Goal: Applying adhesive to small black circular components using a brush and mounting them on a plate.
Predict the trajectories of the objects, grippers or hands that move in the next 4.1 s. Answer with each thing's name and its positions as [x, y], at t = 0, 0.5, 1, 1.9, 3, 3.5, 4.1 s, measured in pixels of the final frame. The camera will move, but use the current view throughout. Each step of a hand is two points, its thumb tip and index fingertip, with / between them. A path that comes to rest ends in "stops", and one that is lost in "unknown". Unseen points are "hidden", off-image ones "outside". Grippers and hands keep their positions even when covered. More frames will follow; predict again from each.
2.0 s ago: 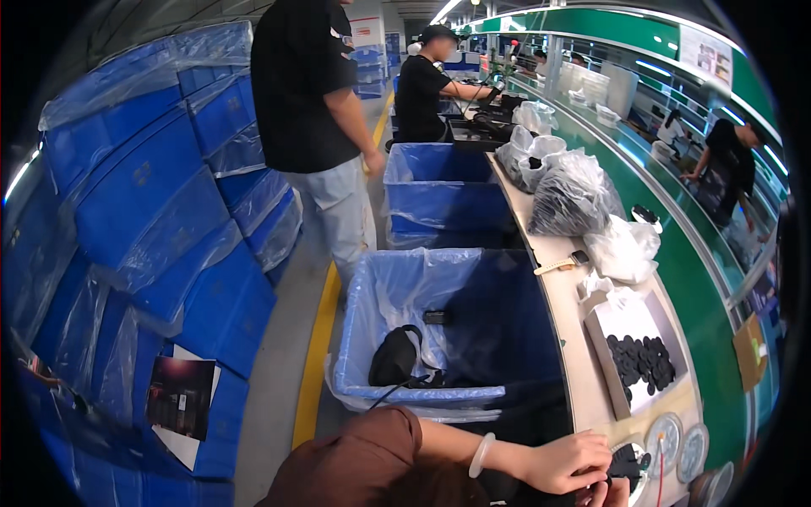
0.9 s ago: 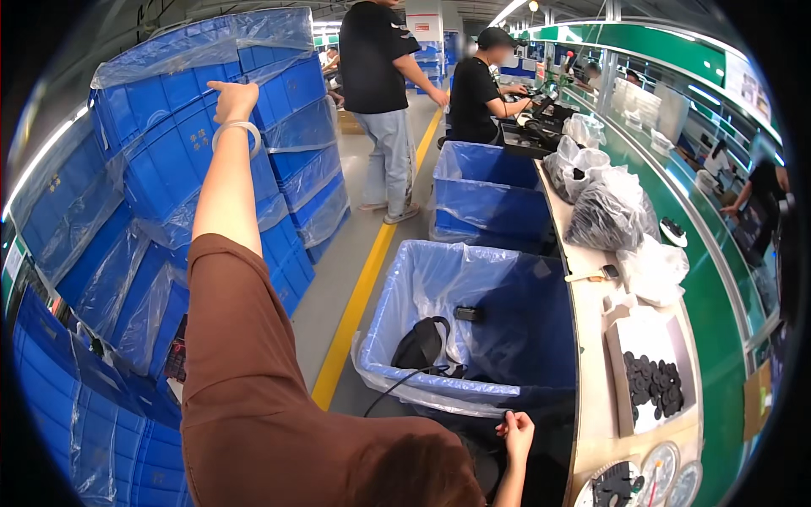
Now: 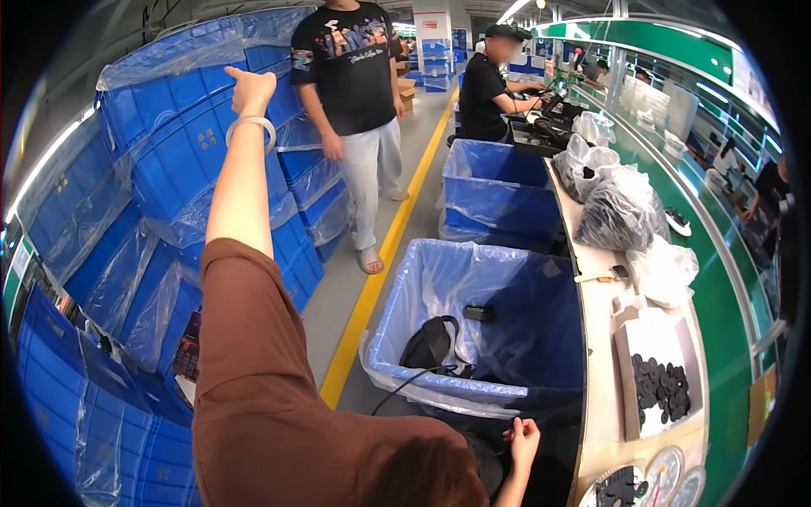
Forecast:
left hand: [265, 81]/[225, 75] [396, 300]/[373, 284] [391, 335]/[378, 337] [392, 335]/[379, 337] [394, 328]/[372, 315] [606, 364]/[628, 330] [596, 505]/[629, 499]
right hand: [516, 416]/[514, 426] [513, 421]/[514, 429] [515, 422]/[515, 431] [509, 431]/[509, 436] [508, 432]/[508, 437] outside outside

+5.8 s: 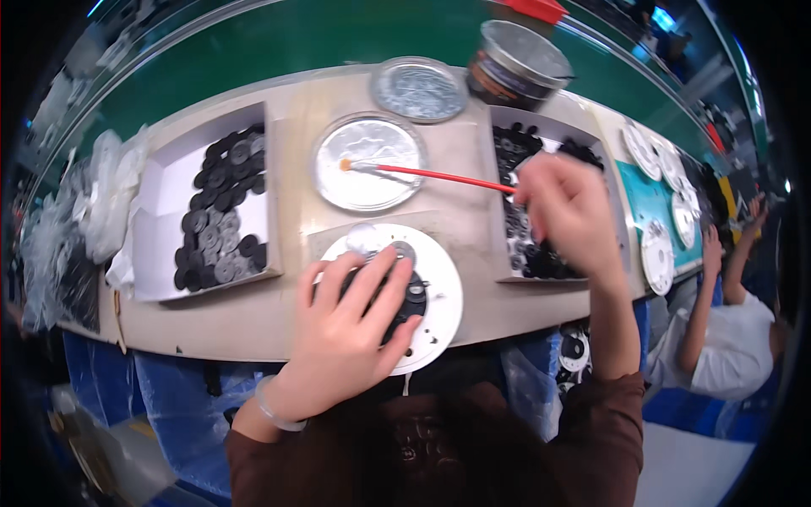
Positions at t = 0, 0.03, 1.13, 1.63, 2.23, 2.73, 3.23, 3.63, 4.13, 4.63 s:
small black gear: hidden hidden [459, 271] [424, 278] [418, 283] [418, 283] hidden hidden hidden hidden
small black gear: hidden hidden hidden hidden hidden hidden [530, 249] [444, 255] [427, 269] hidden
left hand: [396, 320]/[404, 267] [395, 320]/[404, 268] [408, 326]/[394, 292] [412, 327]/[394, 297] [410, 327]/[418, 294] [408, 323]/[414, 290] [415, 329]/[411, 299] [410, 325]/[413, 292] [415, 334]/[419, 301] [414, 333]/[418, 301]
right hand: [526, 172]/[514, 188] [561, 161]/[545, 167] [471, 255]/[473, 277] [428, 262]/[435, 286] [550, 247]/[546, 239] [530, 252]/[530, 237] [530, 258]/[526, 239] [458, 255]/[460, 262] [439, 271]/[446, 271] [416, 274]/[445, 277]

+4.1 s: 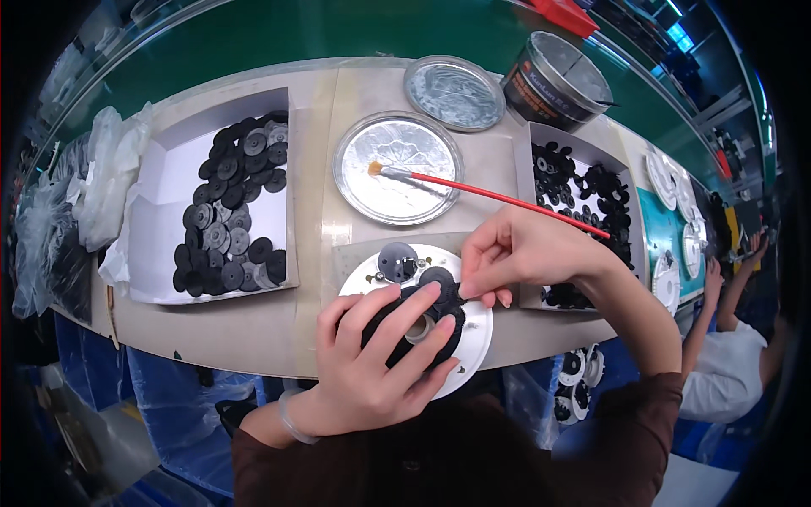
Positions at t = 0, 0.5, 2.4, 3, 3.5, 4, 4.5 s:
red-handled brush: [490, 194] [490, 194] [535, 54] [616, 253] [604, 371] [615, 347] [600, 283]
small black gear: [457, 293] hidden hidden [451, 315] stops
left hand: [438, 357]/[448, 327] [437, 357]/[448, 327] [438, 354]/[439, 322] [432, 355]/[439, 321] [433, 356]/[431, 326] stops
right hand: [469, 295]/[476, 295] [445, 297]/[473, 301] [493, 68]/[499, 75] [650, 245]/[640, 241] [562, 371]/[579, 354] [591, 357]/[608, 338] [614, 269]/[611, 272]

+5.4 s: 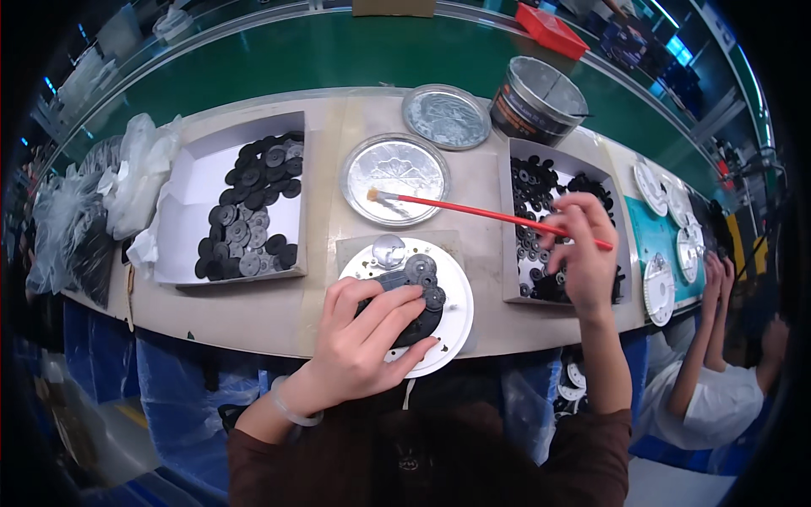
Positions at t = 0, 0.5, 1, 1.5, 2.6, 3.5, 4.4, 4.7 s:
white round plate with black housing: [405, 307] [416, 237] [355, 54] [202, 79] stops
white round plate with black housing: hidden hidden hidden hidden [591, 398] [447, 279] [410, 307] [409, 312]
red-handled brush: [492, 214] [492, 233] stops
left hand: [420, 337]/[414, 307] [418, 244]/[385, 225] [348, 62]/[340, 57] [338, 27]/[345, 21] [292, 227]/[304, 222] [331, 294]/[320, 283] [428, 340]/[412, 318] [430, 342]/[416, 322]
right hand: [572, 205]/[555, 203] [607, 259]/[602, 254] [662, 307]/[657, 305] [639, 335]/[622, 350] [594, 403]/[592, 402] [521, 289]/[507, 261] [431, 224]/[417, 211] [284, 180]/[268, 172]

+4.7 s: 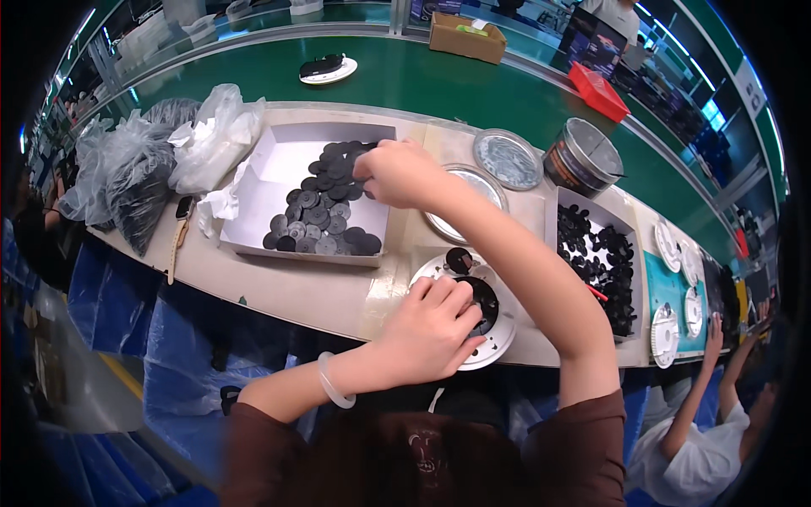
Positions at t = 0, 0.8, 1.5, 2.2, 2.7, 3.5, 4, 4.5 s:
small black gear: hidden hidden hidden hidden [603, 237] [493, 295] stops
left hand: [476, 341]/[469, 321] [475, 346]/[474, 322] [471, 337]/[482, 287] [465, 337]/[477, 289] [463, 337]/[473, 291] [464, 336]/[474, 304] [461, 336]/[474, 305] [463, 334]/[482, 304]
right hand: [369, 182]/[355, 172] [363, 162]/[365, 159] [487, 272]/[495, 288] [581, 216]/[579, 221] [602, 252]/[602, 242] [500, 296]/[502, 310] [520, 269]/[538, 285] [559, 233]/[564, 220]

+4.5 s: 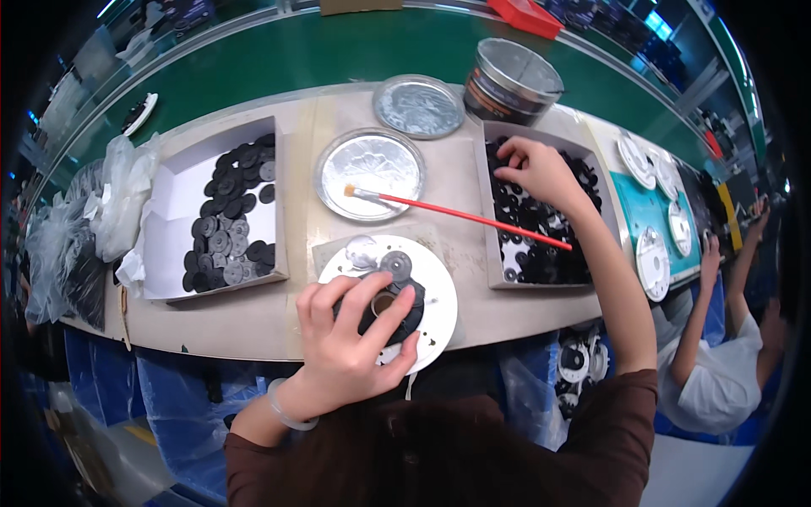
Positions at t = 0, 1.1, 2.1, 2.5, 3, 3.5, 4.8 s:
white round plate with black housing: [388, 304] [388, 307] [390, 306] [397, 303] [407, 292] [391, 306] [388, 309]
red-handled brush: [459, 213] [459, 213] [435, 210] [460, 186] [429, 135] [675, 77] [597, 67]
small black gear: [502, 165] [418, 277] hidden hidden hidden hidden hidden
left hand: [399, 334]/[407, 299] [404, 340]/[410, 304] [413, 336]/[414, 304] [425, 332]/[422, 292] [434, 319]/[429, 283] [405, 334]/[407, 300] [404, 340]/[401, 304]
right hand: [502, 176]/[506, 159] [420, 275]/[433, 281] [522, 236]/[528, 205] [572, 201]/[570, 175] [415, 142]/[410, 140] [651, 56]/[640, 54] [608, 61]/[596, 65]

